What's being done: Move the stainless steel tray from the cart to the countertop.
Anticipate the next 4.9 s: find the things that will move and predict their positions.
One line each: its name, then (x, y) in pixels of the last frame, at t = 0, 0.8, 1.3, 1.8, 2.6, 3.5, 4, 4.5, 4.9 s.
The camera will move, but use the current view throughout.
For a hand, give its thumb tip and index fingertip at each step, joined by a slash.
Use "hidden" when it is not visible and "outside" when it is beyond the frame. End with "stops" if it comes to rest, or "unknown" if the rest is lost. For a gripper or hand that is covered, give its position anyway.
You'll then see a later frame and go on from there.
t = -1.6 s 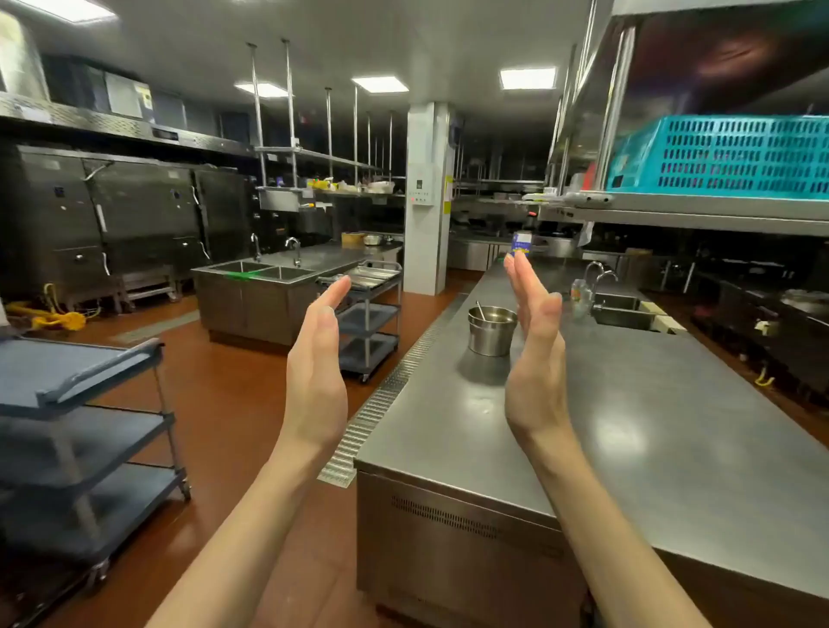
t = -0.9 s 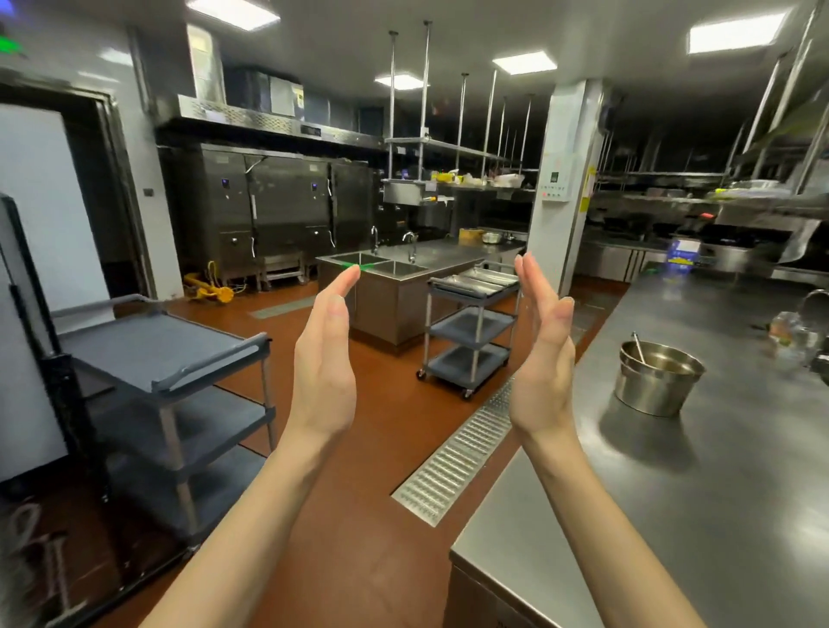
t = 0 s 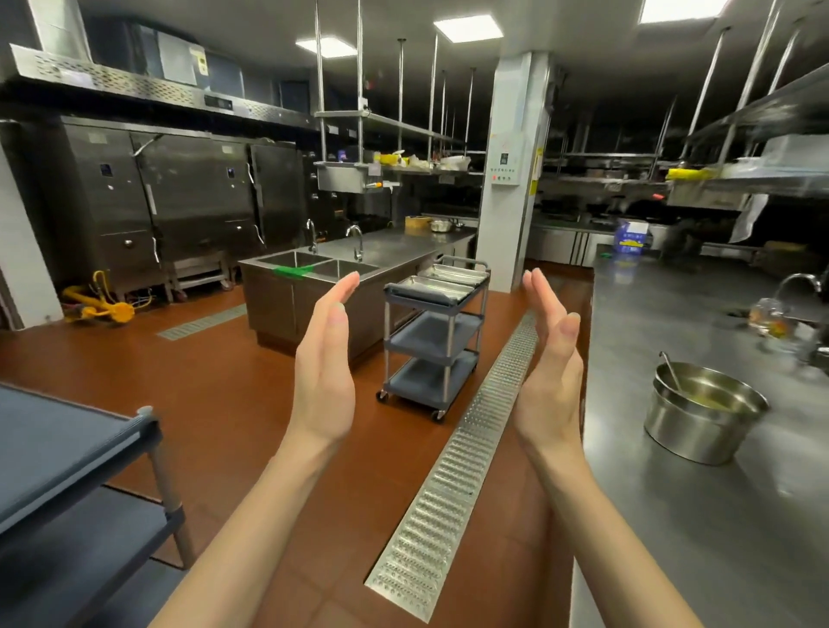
left hand: (337, 306)/(353, 273) (450, 244)/(458, 235) (486, 226)/(493, 221) (524, 223)/(530, 219) (526, 215)/(528, 212) (506, 218)/(504, 215) (478, 226)/(472, 225) (456, 243)/(449, 243) (445, 265)/(439, 266)
right hand: (573, 313)/(535, 273) (545, 245)/(540, 237) (548, 224)/(548, 220) (573, 219)/(571, 216) (562, 210)/(559, 208) (533, 210)/(524, 209) (497, 219)/(486, 220) (472, 235)/(464, 235) (458, 256)/(453, 258)

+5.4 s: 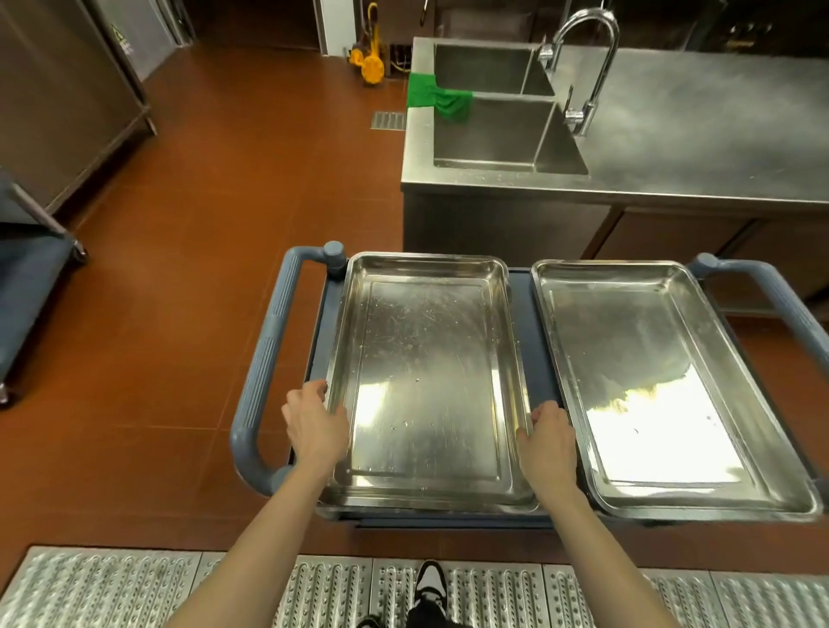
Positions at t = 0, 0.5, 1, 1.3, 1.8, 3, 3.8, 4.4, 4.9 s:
stainless steel tray: (429, 375) (429, 379) (431, 369) (437, 343) (504, 325) outside hidden hidden hidden
left hand: (337, 404)/(325, 386) (325, 424)/(313, 402) (326, 396)/(322, 403) (330, 370)/(328, 391) (391, 318)/(386, 336) outside unknown
right hand: (522, 433)/(530, 422) (521, 426)/(538, 426) (529, 397)/(535, 418) (541, 377)/(542, 407) (630, 389)/(616, 418) unknown

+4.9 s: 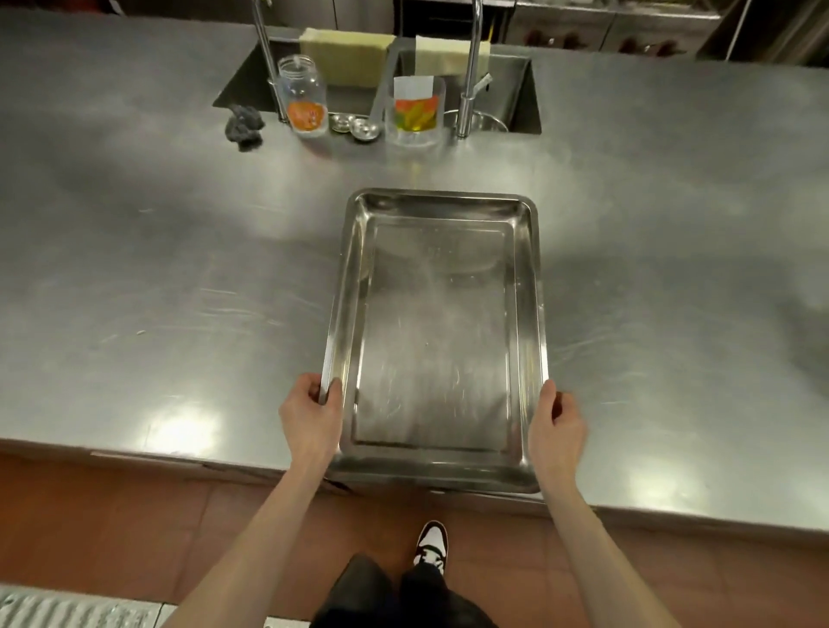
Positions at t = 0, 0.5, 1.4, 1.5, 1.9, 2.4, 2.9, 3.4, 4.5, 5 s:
stainless steel tray: (438, 333) (434, 342) (428, 341) (430, 341) (481, 322) (481, 322) (481, 322) hidden hidden hidden
left hand: (333, 384)/(331, 397) (344, 388)/(341, 403) (344, 383)/(342, 391) (345, 374)/(338, 374) (373, 280)/(377, 257) (431, 154)/(450, 129) (660, 204)/(699, 188) outside unknown
right hand: (554, 383)/(539, 412) (527, 400)/(531, 425) (525, 392)/(524, 411) (530, 386)/(535, 391) (576, 318)/(570, 287) (729, 176)/(686, 133) outside unknown

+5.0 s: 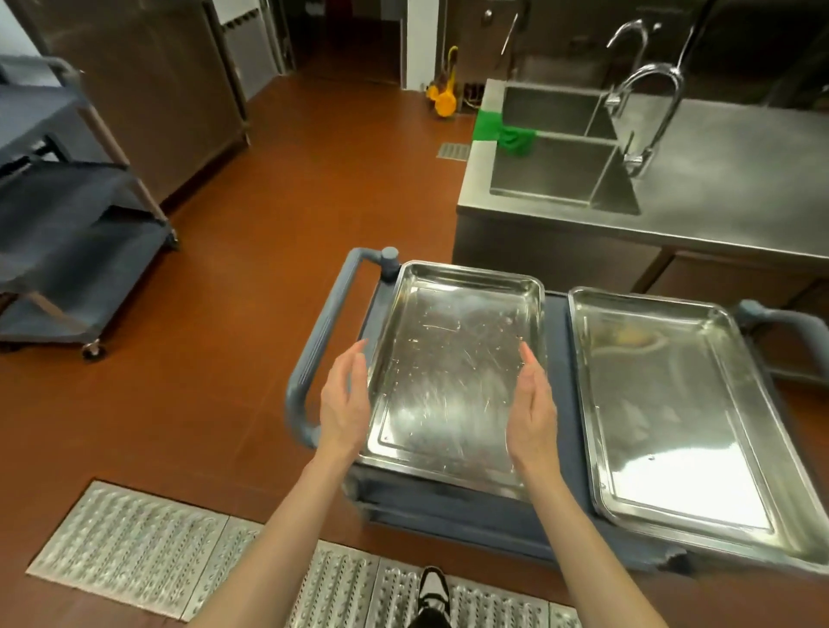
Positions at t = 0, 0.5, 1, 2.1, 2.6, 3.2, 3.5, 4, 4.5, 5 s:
stainless steel tray: (456, 372) (456, 372) (456, 380) (455, 357) (364, 333) (94, 467) outside hidden hidden hidden
left hand: (361, 356)/(367, 339) (387, 376)/(383, 357) (375, 384)/(374, 362) (351, 364)/(349, 362) (240, 383)/(230, 382) outside outside unknown
right hand: (526, 368)/(522, 344) (524, 412)/(527, 390) (543, 414)/(546, 401) (553, 383)/(553, 400) (462, 337)/(465, 348) (222, 370)/(227, 393) (53, 514)/(66, 533) outside unknown

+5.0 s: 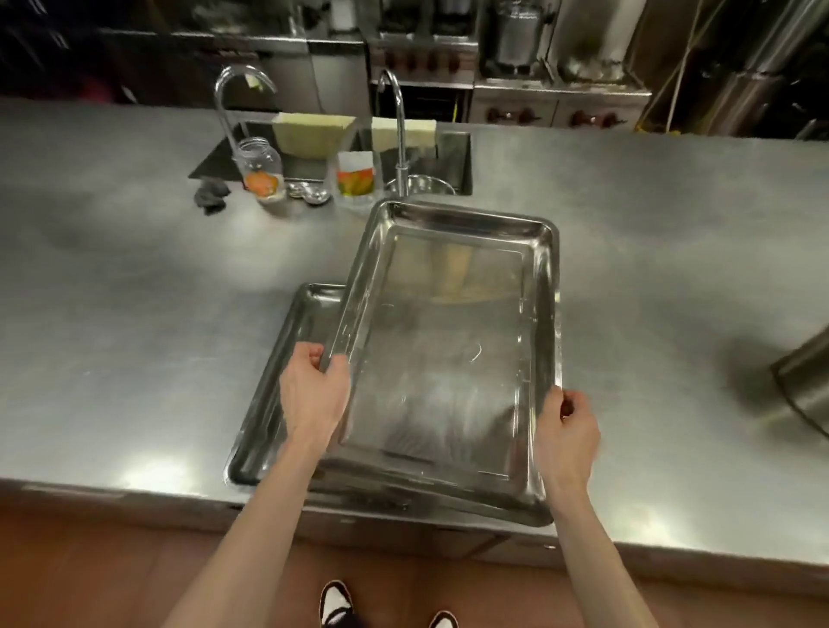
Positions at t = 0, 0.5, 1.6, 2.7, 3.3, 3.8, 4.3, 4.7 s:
stainless steel tray: (447, 352) (287, 353) (298, 367) (298, 376) (125, 324) (125, 324) hidden hidden
left hand: (335, 358)/(329, 356) (232, 382)/(226, 380) (248, 409)/(250, 392) (255, 410)/(253, 396) (138, 316)/(157, 297) outside unknown
right hand: (559, 389)/(545, 400) (420, 390)/(420, 399) (416, 409)/(419, 415) (416, 415)/(426, 411) (344, 287)/(346, 261) (112, 235)/(91, 218) outside unknown

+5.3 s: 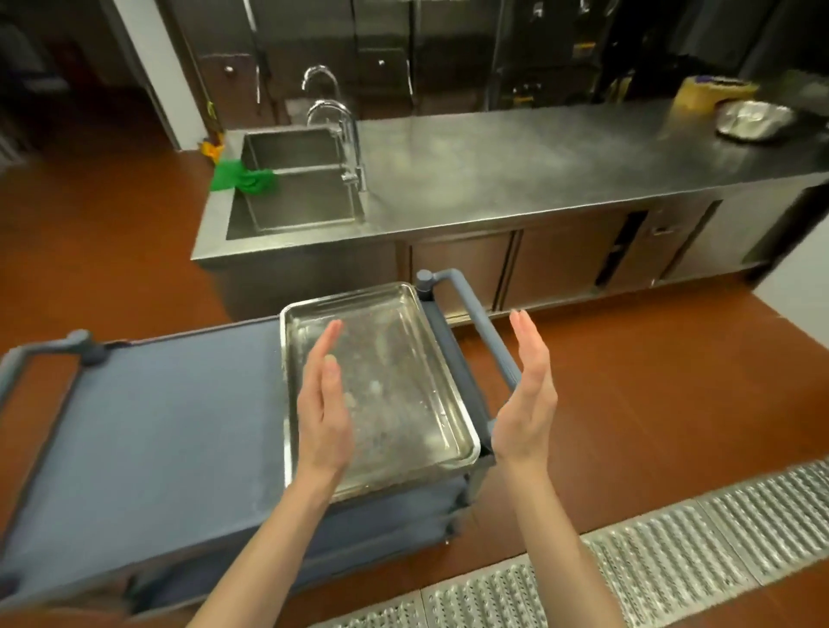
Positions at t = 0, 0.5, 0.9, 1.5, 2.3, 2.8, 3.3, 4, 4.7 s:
stainless steel tray: (376, 388) (376, 388) (376, 388) (367, 384) (366, 380) (367, 369) (399, 347) (528, 365) (718, 480)
left hand: (330, 357)/(338, 323) (282, 384)/(289, 358) (272, 398)/(272, 382) (291, 437)/(280, 422) (290, 441)/(283, 434) (292, 412)/(279, 411) (303, 378)/(298, 379) (416, 356)/(420, 358) (575, 395)/(579, 397)
right hand: (538, 355)/(522, 315) (473, 344)/(455, 323) (445, 356)/(439, 346) (448, 403)/(453, 378) (457, 399)/(456, 387) (454, 371)/(456, 368) (508, 353)/(500, 364) (649, 423)/(635, 432) outside

